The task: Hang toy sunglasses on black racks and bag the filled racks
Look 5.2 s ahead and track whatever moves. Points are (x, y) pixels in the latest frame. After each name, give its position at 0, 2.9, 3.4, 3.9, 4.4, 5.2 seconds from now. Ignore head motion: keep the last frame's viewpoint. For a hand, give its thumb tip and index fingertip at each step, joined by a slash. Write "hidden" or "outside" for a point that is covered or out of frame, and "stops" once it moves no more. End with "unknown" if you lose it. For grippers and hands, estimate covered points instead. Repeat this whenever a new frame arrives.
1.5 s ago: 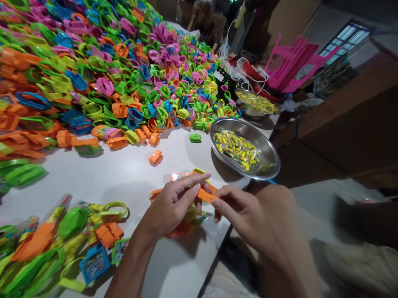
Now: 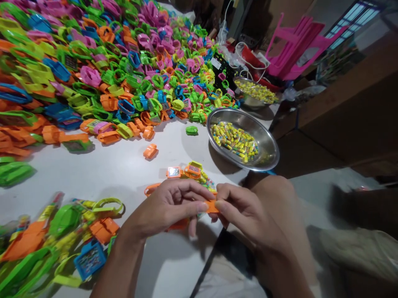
orange toy watch: (212, 206) (218, 199) (208, 188) (197, 174) (193, 166) (207, 177)
yellow candy tube: hidden hidden hidden hidden (226, 167) (223, 193)
left hand: (211, 206)/(214, 204) (217, 200)/(219, 193) (213, 193)/(209, 203) (205, 181)/(200, 189) (198, 177)/(202, 182) (219, 196)/(226, 198)
right hand: (214, 203)/(221, 216) (221, 210)/(222, 211) (219, 178)/(217, 175) (211, 147)/(215, 146) (224, 169)/(215, 170) (224, 184)/(215, 191)

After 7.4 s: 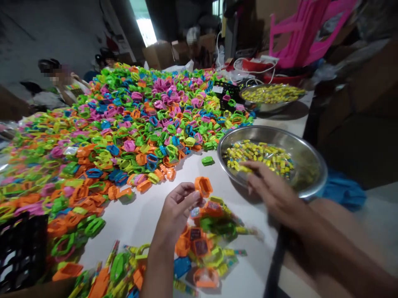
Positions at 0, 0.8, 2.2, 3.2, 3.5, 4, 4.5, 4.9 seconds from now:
orange toy watch: (203, 187) (222, 194) (231, 196) stops
green toy watch: (208, 161) (208, 161) hidden (211, 170) (215, 172) (228, 179) (234, 182) (222, 183)
yellow candy tube: (243, 168) (238, 205) (238, 210) (238, 210) (238, 210) (238, 210) (238, 210) hidden
yellow candy tube: hidden hidden hidden (244, 158) (247, 185) (250, 185) (252, 184) (233, 178)
left hand: (201, 193)/(195, 189) (223, 207)/(234, 206) unknown
right hand: (247, 175)/(240, 167) (233, 209)/(221, 199) (261, 184)/(259, 190) (252, 160)/(235, 157) (251, 190)/(240, 198) (260, 186)/(257, 207) (255, 183)/(257, 201) (234, 183)/(234, 188)

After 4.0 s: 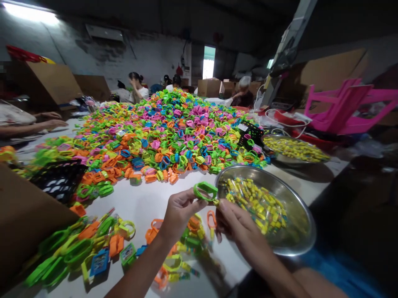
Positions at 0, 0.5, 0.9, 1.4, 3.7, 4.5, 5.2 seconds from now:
green toy watch: (205, 192) (207, 196) (206, 200) (208, 224) hidden hidden hidden
orange toy watch: hidden hidden hidden (155, 177) (219, 196) (189, 226) (180, 242)
yellow toy watch: hidden hidden hidden hidden hidden (161, 175) (155, 182)
left hand: (207, 200)/(209, 196) (212, 208)/(213, 201) (160, 176)/(157, 177) (160, 176)/(154, 177) (223, 204)/(226, 204) (167, 171)/(164, 173) (158, 186)/(152, 178)
right hand: (219, 202)/(217, 222) (219, 201)/(221, 220) (216, 205)/(215, 210) (220, 209)/(223, 218) (232, 204)/(225, 215) (193, 234)/(189, 234) (230, 197)/(224, 200)

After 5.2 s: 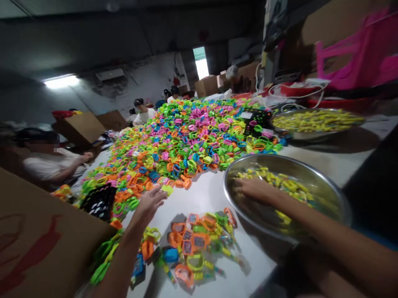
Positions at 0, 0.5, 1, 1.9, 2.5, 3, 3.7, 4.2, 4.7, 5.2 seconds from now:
yellow toy watch: (167, 190) (209, 220) (217, 243) (211, 242) (212, 264) (221, 268) (214, 256) stops
yellow candy tube: hidden (233, 211) (228, 247) (230, 250) (228, 266) (242, 271) (232, 261) stops
left hand: (169, 193)/(165, 187) (208, 229)/(202, 211) (214, 246)/(212, 230) (215, 265)/(224, 241) (213, 296)/(223, 274) (192, 297)/(195, 279) (195, 289)/(190, 259) (202, 254)/(203, 245) outside outside/(204, 292)
right hand: (244, 191)/(239, 195) (234, 213)/(231, 214) (224, 254)/(218, 253) (224, 260)/(221, 267) (220, 280)/(220, 286) (233, 286)/(238, 280) (226, 275)/(230, 263) outside outside outside

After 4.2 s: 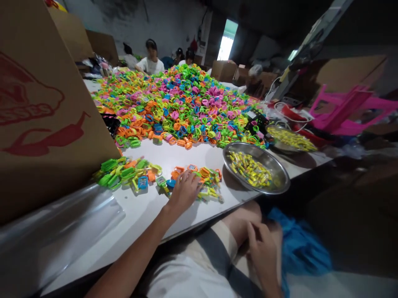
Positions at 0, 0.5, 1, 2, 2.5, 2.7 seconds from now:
left hand: (200, 185)/(200, 181) (193, 209)/(198, 208) (195, 207)/(198, 202) (204, 150)/(204, 148) unknown
right hand: (250, 224)/(247, 225) (268, 254)/(264, 254) (277, 262)/(275, 263) (261, 178)/(258, 177) (233, 170)/(234, 170) (242, 166)/(240, 165)

